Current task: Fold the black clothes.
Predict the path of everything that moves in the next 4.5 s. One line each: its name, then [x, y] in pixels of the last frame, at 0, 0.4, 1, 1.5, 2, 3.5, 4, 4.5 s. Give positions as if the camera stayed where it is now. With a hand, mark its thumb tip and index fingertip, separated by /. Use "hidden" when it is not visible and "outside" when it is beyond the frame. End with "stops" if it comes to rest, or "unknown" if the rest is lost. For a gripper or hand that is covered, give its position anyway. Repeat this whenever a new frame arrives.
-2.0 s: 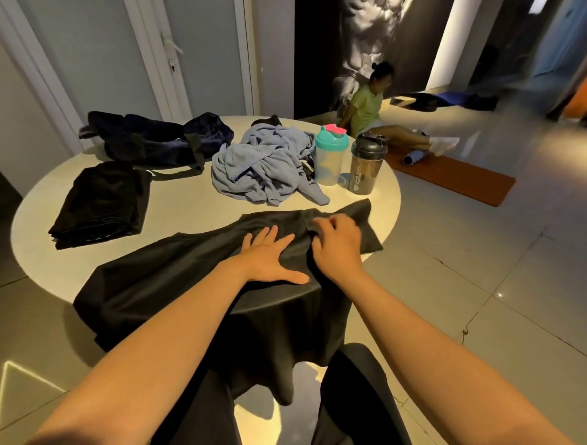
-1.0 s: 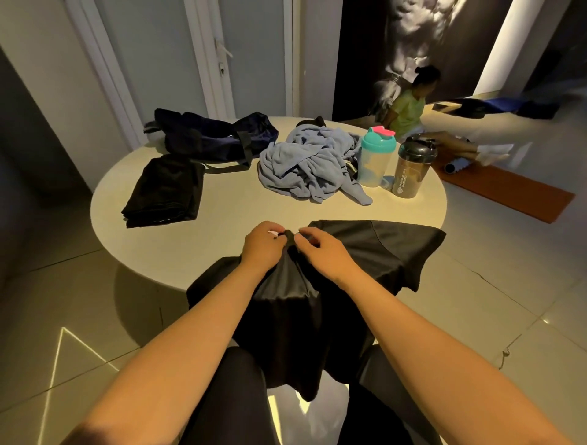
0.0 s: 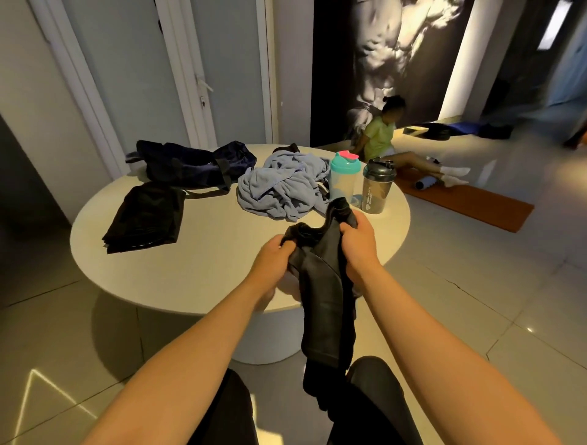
black T-shirt with white sleeve stripes: [325, 298] [282, 305] [248, 301] [262, 305] [270, 297] [299, 301] [286, 300] [266, 299]
left hand: [294, 242]/[303, 242] [227, 208]/[230, 225] [217, 214]/[212, 224] [266, 253]/[264, 244] [279, 249]/[269, 235] [280, 256]/[281, 244] [238, 263]/[224, 251] [200, 237]/[200, 222]
right hand: [341, 226]/[336, 213] [291, 231]/[287, 239] [277, 260]/[273, 243] [304, 234]/[304, 231] [327, 241]/[324, 237] [337, 262]/[331, 254] [292, 259]/[288, 247] [230, 254]/[232, 234]

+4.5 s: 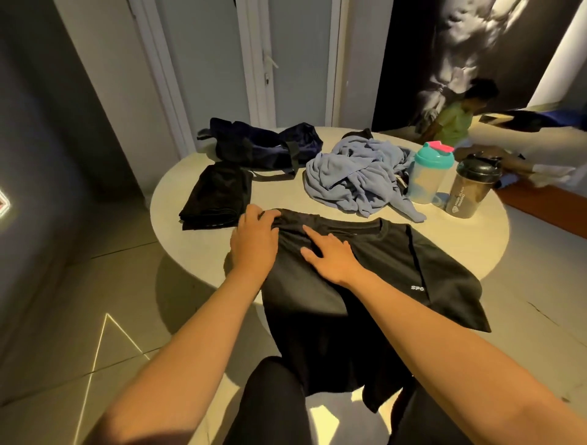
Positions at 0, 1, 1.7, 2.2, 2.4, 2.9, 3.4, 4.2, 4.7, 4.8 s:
black T-shirt with white sleeve stripes: [338, 301] [347, 304] [325, 311] [351, 308] [356, 313] [355, 317] [338, 319] [338, 307] [339, 297] [340, 301]
left hand: [275, 226]/[276, 210] [277, 250]/[276, 240] [258, 251]/[259, 230] [287, 260]/[273, 244] [292, 258]/[304, 241] [268, 250]/[286, 234] [288, 274]/[286, 257] [326, 261]/[334, 249] [337, 250]/[331, 230] [357, 254]/[356, 235]
right hand: [303, 247]/[305, 225] [330, 250]/[332, 240] [285, 263]/[296, 243] [329, 251]/[330, 240] [323, 261]/[327, 244] [313, 269]/[316, 247] [298, 275]/[301, 253] [346, 252]/[344, 238] [359, 241]/[361, 228] [362, 242]/[360, 227]

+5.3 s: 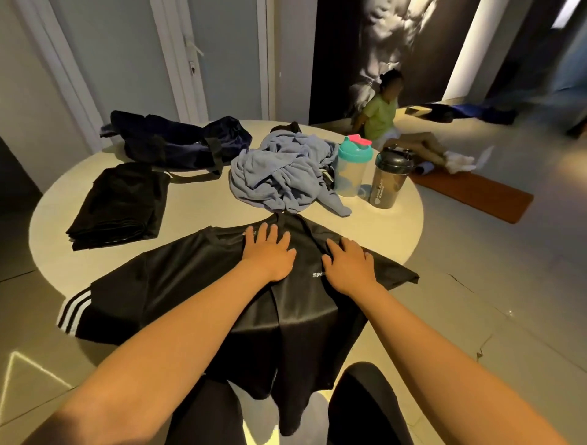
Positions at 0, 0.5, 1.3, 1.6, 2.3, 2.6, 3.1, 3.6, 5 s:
black T-shirt with white sleeve stripes: [280, 307] [284, 308] [285, 307] [280, 308] [257, 300] [249, 308] [238, 314] [236, 324] [256, 325]
left hand: [293, 248]/[286, 230] [329, 263]/[319, 236] [311, 246]/[312, 231] [277, 256]/[269, 244] [262, 236]/[264, 226] [233, 249]/[224, 234] [178, 266]/[173, 249] [139, 282]/[126, 272] [200, 261]/[207, 251]
right hand: [326, 253]/[329, 239] [339, 211]/[341, 215] [315, 255]/[311, 242] [316, 250]/[315, 235] [268, 243]/[266, 230] [257, 254]/[259, 241] [217, 260]/[219, 247] [191, 277]/[196, 259] [225, 246]/[220, 243]

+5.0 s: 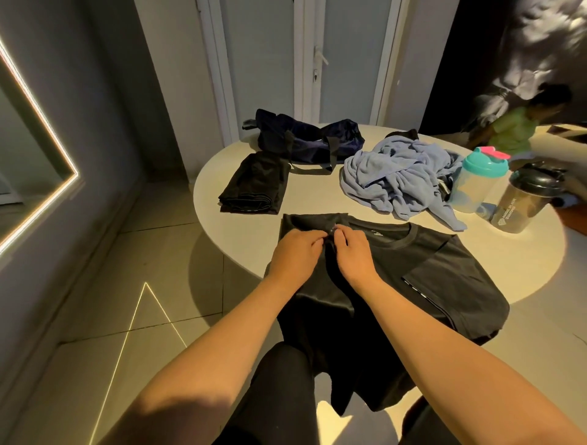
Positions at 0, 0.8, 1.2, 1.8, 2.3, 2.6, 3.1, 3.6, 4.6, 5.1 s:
black T-shirt with white sleeve stripes: [353, 307] [363, 307] [369, 300] [378, 301] [369, 285] [363, 215] [361, 248] [372, 255] [366, 248] [367, 249]
left hand: [319, 237]/[323, 232] [328, 249]/[333, 230] [331, 239]/[338, 234] [348, 232]/[347, 206] [348, 201]/[352, 197] [335, 135]/[349, 121] [321, 190]/[325, 179] [329, 261]/[325, 256] [313, 258]/[325, 250] [330, 267]/[344, 257]
right hand: [338, 231]/[332, 228] [339, 255]/[328, 239] [422, 256]/[414, 248] [422, 246]/[427, 216] [402, 215]/[393, 209] [406, 139]/[395, 128] [410, 181]/[406, 161] [431, 258]/[427, 256] [391, 268]/[386, 260] [387, 268]/[381, 261]

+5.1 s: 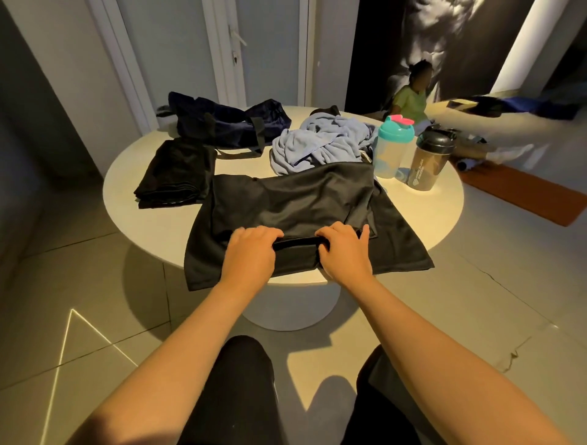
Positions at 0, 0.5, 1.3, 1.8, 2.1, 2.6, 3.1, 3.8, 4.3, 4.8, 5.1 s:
black T-shirt with white sleeve stripes: [301, 223] [303, 228] [314, 232] [303, 228] [309, 231] [308, 238] [307, 234] [291, 231] [295, 230] [295, 233] [292, 235]
left hand: [266, 247]/[280, 234] [272, 257]/[281, 256] [263, 249]/[261, 227] [245, 222]/[237, 203] [251, 203]/[245, 191] [250, 199]/[241, 185] [295, 207]/[285, 196] [356, 235]/[354, 216] [390, 235]/[384, 226] [376, 206]/[378, 207] [373, 219]/[362, 201]
right hand: [321, 239]/[315, 233] [321, 242]/[329, 263] [319, 238]/[331, 223] [289, 212]/[301, 194] [296, 212]/[298, 200] [276, 195]/[281, 186] [312, 207]/[312, 203] [393, 217]/[385, 215] [401, 208]/[390, 196] [387, 202]/[390, 192] [385, 197]/[391, 183]

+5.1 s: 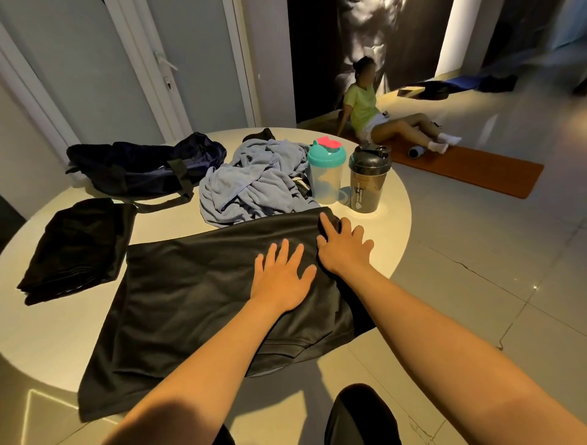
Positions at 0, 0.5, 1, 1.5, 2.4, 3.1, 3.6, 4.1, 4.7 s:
black T-shirt with white sleeve stripes: [222, 301] [222, 300] [220, 306] [192, 323] [209, 292] [198, 300] [198, 295] [198, 297] [193, 296]
left hand: [312, 265]/[299, 242] [307, 258]/[307, 261] [306, 276]/[315, 268] [161, 270]/[187, 268] [188, 303]/[185, 271] [169, 324]/[160, 297] [145, 325]/[158, 306] [134, 339]/[160, 309] [164, 324]/[167, 295]
right hand: [323, 234]/[329, 214] [337, 259]/[351, 248] [327, 266]/[321, 254] [161, 292]/[155, 274] [222, 283]/[225, 249] [204, 314]/[215, 286] [193, 325]/[205, 302] [191, 337]/[191, 316] [176, 330]/[191, 300]

